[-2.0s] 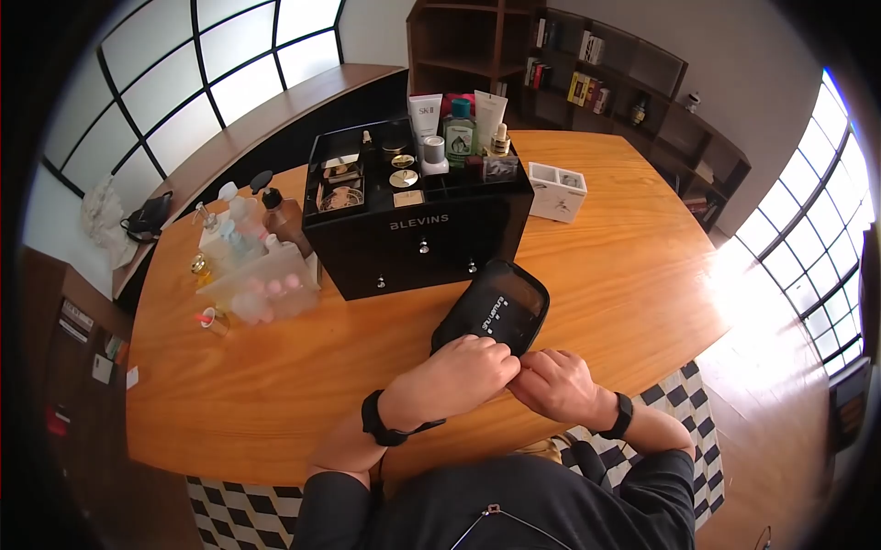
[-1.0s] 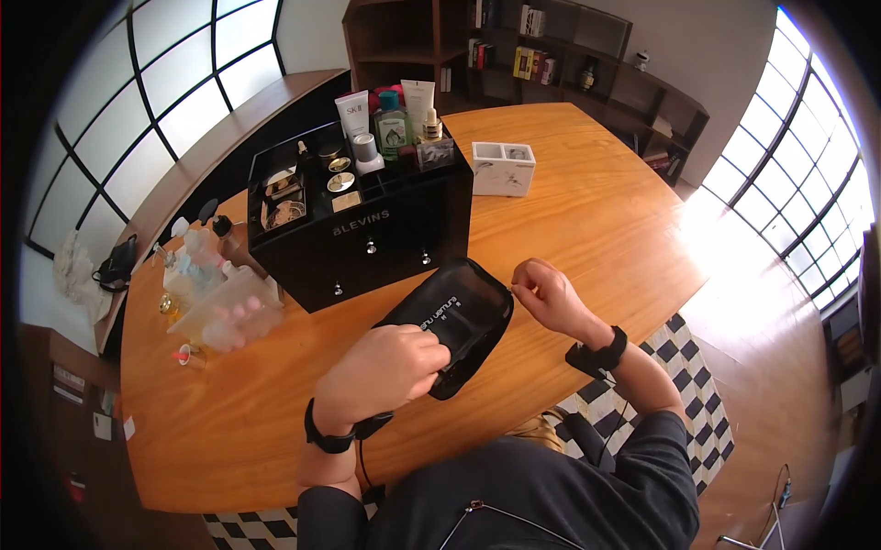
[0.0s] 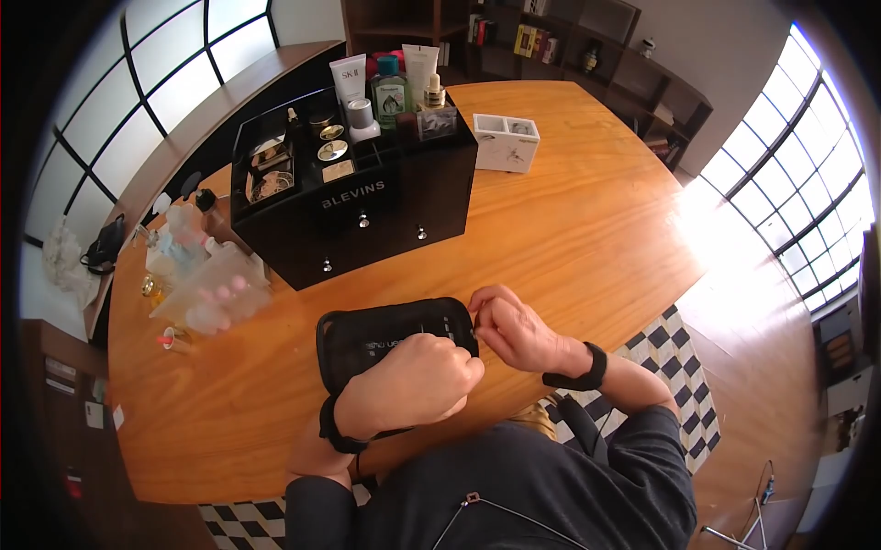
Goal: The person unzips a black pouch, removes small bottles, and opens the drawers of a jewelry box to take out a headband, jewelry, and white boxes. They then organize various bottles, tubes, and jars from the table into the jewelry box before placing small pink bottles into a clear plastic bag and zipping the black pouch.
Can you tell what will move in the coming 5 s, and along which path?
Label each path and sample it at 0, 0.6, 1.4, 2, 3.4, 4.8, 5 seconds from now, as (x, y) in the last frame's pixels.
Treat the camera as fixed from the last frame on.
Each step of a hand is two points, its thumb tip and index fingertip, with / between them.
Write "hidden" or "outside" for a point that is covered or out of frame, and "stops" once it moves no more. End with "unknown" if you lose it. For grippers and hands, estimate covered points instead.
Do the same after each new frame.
black mesh zip pouch: (390, 344) (433, 361) (434, 346) (446, 339) (440, 327) (438, 318) (433, 325)
small dark bottle with black cap: hidden hidden (442, 373) (442, 373) (453, 333) (482, 184) (484, 182)
left hand: (456, 384)/(451, 380) (414, 346)/(432, 329) (384, 349)/(393, 293) (397, 302)/(403, 289) (391, 298)/(403, 267) stops
right hand: (480, 332)/(488, 324) (447, 291)/(437, 286) (492, 244)/(486, 236) (484, 289)/(475, 263) (454, 338)/(439, 314) (481, 189)/(482, 179) (457, 321)/(457, 304)

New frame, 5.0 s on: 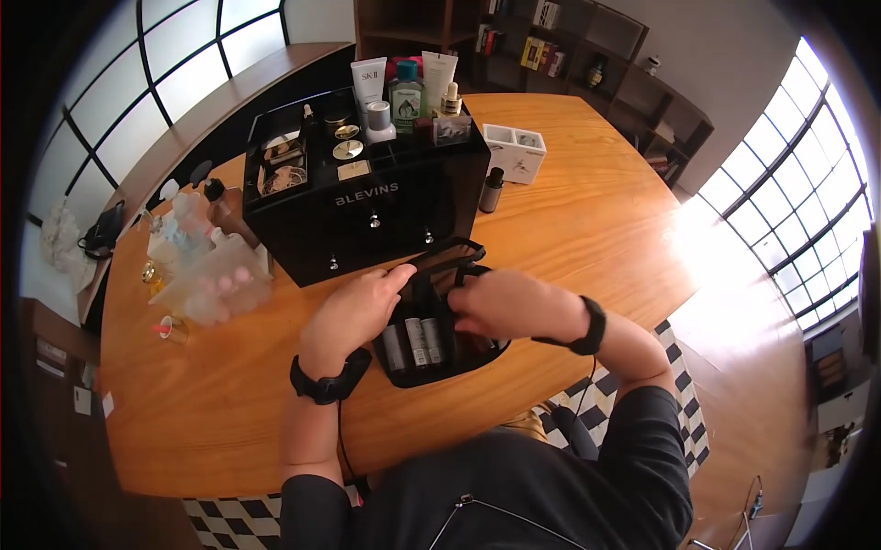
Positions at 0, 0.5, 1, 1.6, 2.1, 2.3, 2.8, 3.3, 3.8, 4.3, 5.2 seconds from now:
black mesh zip pouch: (438, 327) (436, 325) (449, 321) (447, 318) (448, 319) (449, 318) (453, 316) (475, 328) (467, 330) (472, 320) (474, 331)
small reddish-brown bottle with black cap: (475, 355) (470, 329) (544, 222) (519, 193) (513, 191) (508, 192) stops
small amber bottle with grey label: (432, 338) (432, 338) (432, 338) (432, 338) (432, 338) (432, 338) (432, 338) (432, 338) (447, 360) (458, 377) (526, 193)
left hand: (397, 296)/(410, 268) (395, 299)/(406, 268) (394, 297)/(407, 269) (396, 297)/(407, 269) (395, 293)/(408, 267) (397, 289)/(411, 266) (402, 280)/(414, 257) (435, 285)/(439, 262) (406, 311)/(409, 296) (412, 306)/(412, 295) (410, 314)/(412, 302)
right hand: (463, 324)/(463, 307) (463, 333)/(445, 289) (536, 238)/(542, 188) (509, 203)/(515, 180) (502, 207)/(511, 183) (499, 210)/(508, 186) (497, 213)/(510, 190) (447, 351)/(450, 316) (443, 369)/(424, 322) (460, 395)/(435, 369) (516, 207)/(524, 190)

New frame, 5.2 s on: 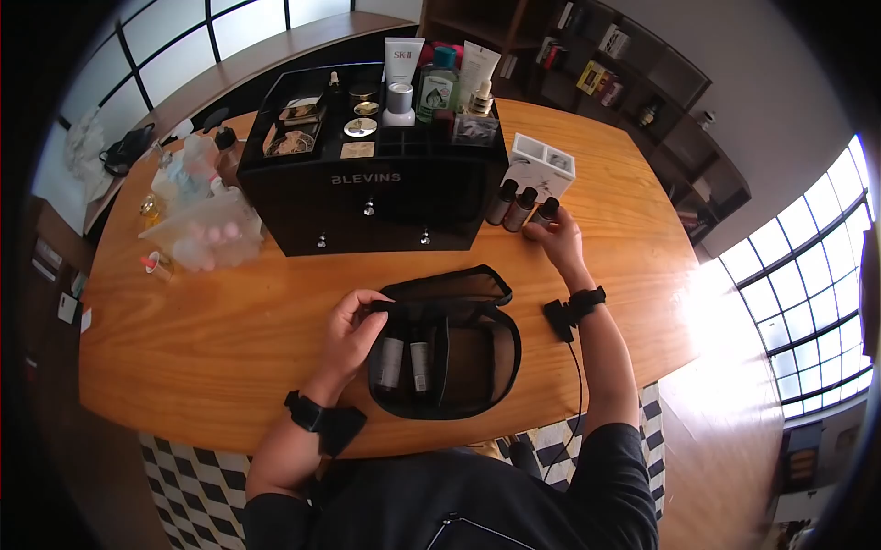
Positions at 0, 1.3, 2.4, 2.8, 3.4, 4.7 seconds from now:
small amber bottle with grey label: (420, 362) (413, 374) (559, 229) stops
small yellow bottle with black cap: (391, 359) (391, 359) (391, 359) (391, 359) (399, 369) (586, 253)
right hand: (528, 227)/(542, 212) (435, 383)/(419, 356) (555, 232)/(569, 212) (573, 244)/(586, 223) (417, 354)/(398, 341) (584, 261)/(600, 248)

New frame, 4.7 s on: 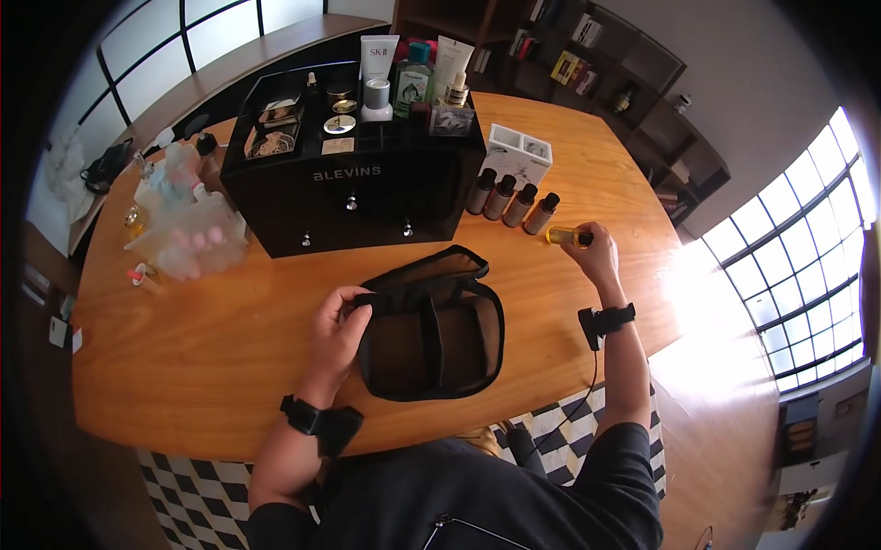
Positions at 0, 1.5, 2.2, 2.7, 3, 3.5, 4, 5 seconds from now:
black mesh zip pouch: (431, 330) (132, 379) (121, 333) stops
black drawer with silver knob: (407, 227) (407, 227) (407, 227) (407, 227) (407, 227) (407, 227) (413, 235) (416, 283)
white cube box: hidden hidden hidden hidden hidden hidden (430, 219) (440, 294)
left hand: (368, 307)/(369, 296) (92, 412)/(86, 405) (91, 358)/(76, 353) (264, 278)/(276, 272) (310, 236)/(325, 240) (373, 238)/(391, 244) (410, 255)/(423, 265) (417, 342)/(436, 344)
right hand: (566, 244)/(582, 231) (570, 243)/(571, 234) (565, 254)/(563, 251) (467, 240)/(464, 245) (494, 240)/(491, 247) (468, 250)/(466, 257) (496, 239)/(495, 246) (465, 308)/(422, 271)

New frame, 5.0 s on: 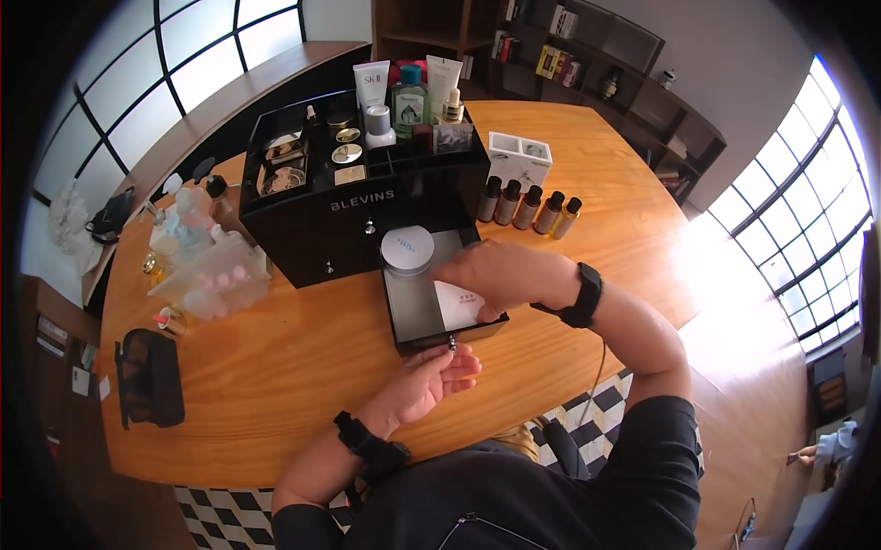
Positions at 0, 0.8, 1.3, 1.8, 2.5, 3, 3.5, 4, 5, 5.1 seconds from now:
black drawer with silver knob: (440, 296) (443, 300) (442, 293) (441, 292) (439, 295) (436, 295) (437, 292) (437, 289) (430, 251) (428, 248)
white cube box: (464, 302) (455, 278) (529, 232) (504, 242) (502, 256) stops
round white jar: (407, 252) (407, 252) (407, 252) (407, 252) (400, 253) (428, 303) (500, 230) (505, 215) (510, 221) (510, 221)
left hand: (448, 351)/(467, 350) (448, 350)/(467, 350) (447, 351)/(466, 351) (447, 352)/(467, 351) (445, 352)/(465, 349) (446, 352)/(467, 349) (445, 351)/(466, 350) (444, 349)/(466, 349) (431, 279)/(449, 280) (430, 264)/(445, 265)
right hand: (490, 313)/(445, 283) (483, 299)/(435, 240) (540, 258)/(527, 193) (509, 254)/(495, 210) (422, 288)/(387, 240) (446, 319)/(407, 293) (520, 260)/(489, 196) (503, 241)/(505, 185) (514, 248)/(499, 193) (515, 247)/(500, 194)

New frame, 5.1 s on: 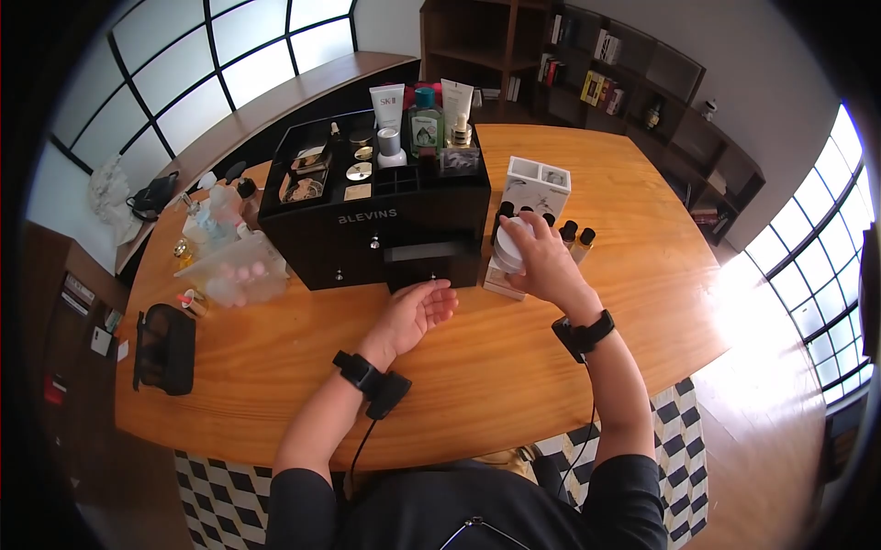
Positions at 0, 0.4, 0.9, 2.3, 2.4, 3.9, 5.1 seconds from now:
black drawer with silver knob: (339, 272) (339, 272) (337, 272) (339, 327) stops
tall white box with brown label: hidden hidden hidden (319, 313) (318, 312) (296, 334) (562, 272)
left hand: (432, 283)/(447, 285) (407, 276)/(421, 275) (338, 273)/(351, 279) (346, 367)/(369, 374) stops
right hand: (518, 274)/(505, 220) (515, 274)/(504, 219) (515, 276)/(502, 219) (322, 306)/(319, 269) (317, 310)/(314, 271) (308, 360)/(280, 315) (570, 276)/(583, 235)

